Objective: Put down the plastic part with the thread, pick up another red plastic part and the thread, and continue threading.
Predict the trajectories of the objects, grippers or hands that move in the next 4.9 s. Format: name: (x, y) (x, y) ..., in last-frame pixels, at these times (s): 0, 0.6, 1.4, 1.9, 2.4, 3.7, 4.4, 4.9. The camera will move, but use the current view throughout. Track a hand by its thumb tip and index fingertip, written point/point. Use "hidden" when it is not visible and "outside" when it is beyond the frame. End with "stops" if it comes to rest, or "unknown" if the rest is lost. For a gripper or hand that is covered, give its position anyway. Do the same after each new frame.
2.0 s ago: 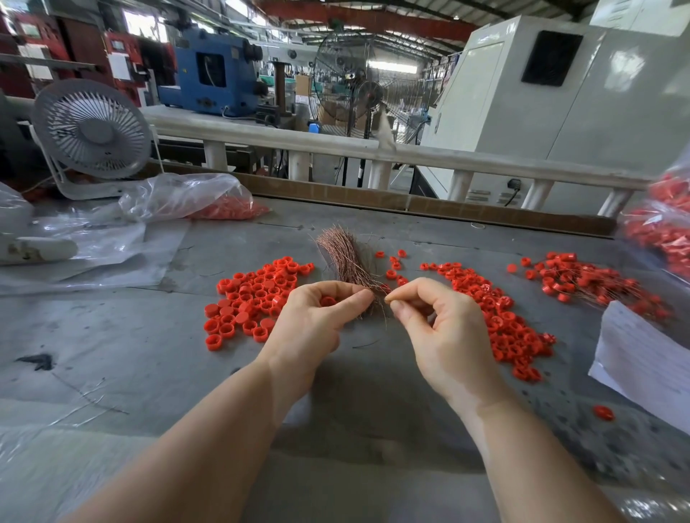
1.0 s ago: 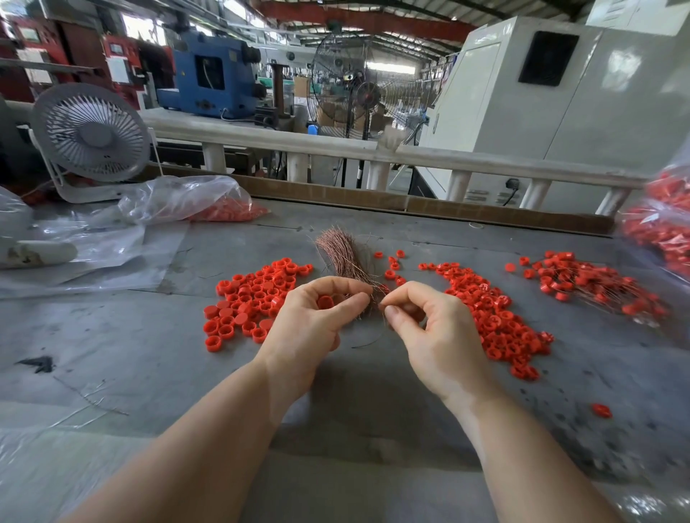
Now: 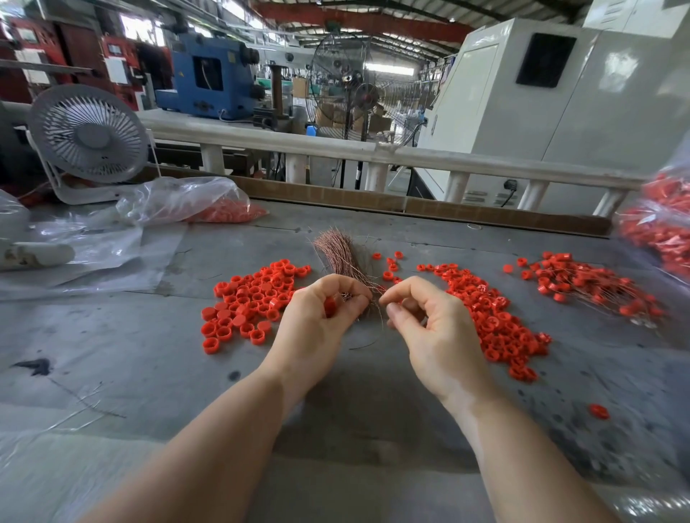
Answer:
red plastic cap: (330, 307) (327, 307) (361, 295) (368, 295) (368, 292) (369, 294) stops
left hand: (364, 296)/(372, 299) (363, 298)/(370, 300) (365, 302)/(374, 280) (368, 307)/(382, 285) (365, 302)/(381, 285) (363, 303)/(378, 283) (362, 296)/(380, 290) (362, 301)/(379, 290)
right hand: (386, 304)/(381, 310) (393, 302)/(386, 308) (399, 295)/(391, 297) (396, 294)/(388, 296) (383, 301)/(376, 305) stops

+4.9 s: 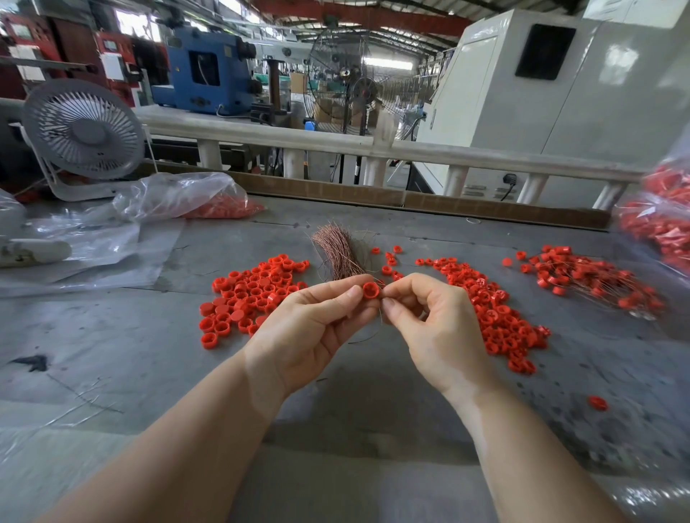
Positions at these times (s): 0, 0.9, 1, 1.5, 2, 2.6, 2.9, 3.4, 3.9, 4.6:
right hand: (380, 297)/(377, 302) (377, 296)/(378, 297) (377, 294)/(377, 295) (380, 292)/(379, 294) (378, 294)/(377, 290) (380, 296)/(372, 288) (376, 295)/(390, 291) (419, 294)/(419, 292) (446, 312)/(436, 312) (419, 320)/(420, 329)

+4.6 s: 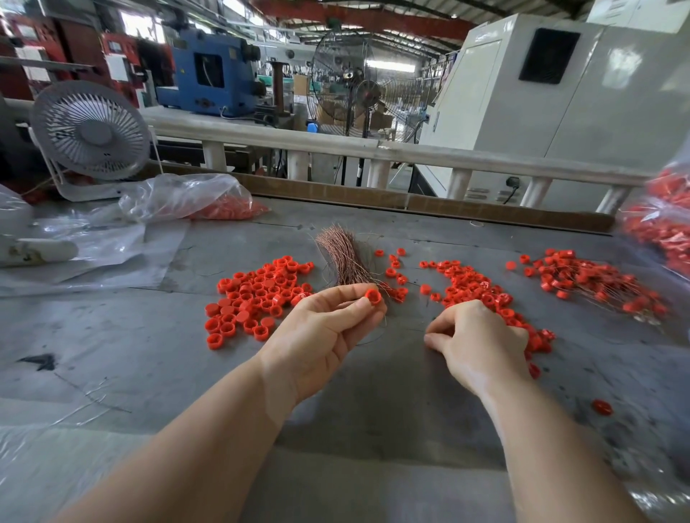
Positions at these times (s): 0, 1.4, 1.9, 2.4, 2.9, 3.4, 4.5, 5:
left hand: (371, 303)/(380, 291) (377, 300)/(389, 288) (379, 297)/(386, 286) (381, 299)/(388, 288) (381, 300)/(390, 290) (380, 302)/(389, 291) (382, 302)/(391, 287) (382, 296)/(393, 278)
right hand: (424, 323)/(424, 331) (380, 297)/(383, 288) (384, 299)/(416, 264) (384, 304)/(411, 269) (387, 304)/(411, 266) (387, 305)/(405, 269) (389, 300)/(395, 282) (389, 291)/(387, 292)

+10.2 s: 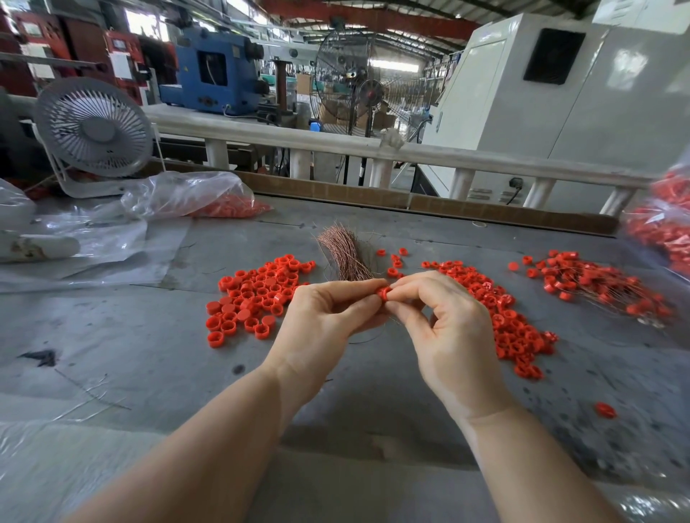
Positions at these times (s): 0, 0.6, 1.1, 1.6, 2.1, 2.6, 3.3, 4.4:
right hand: (390, 297)/(387, 299) (389, 296)/(386, 296) (388, 294)/(386, 297) (389, 293)/(385, 293) (389, 294)/(383, 292) (392, 301)/(379, 300) (410, 291)/(394, 288) (382, 288)/(380, 283)

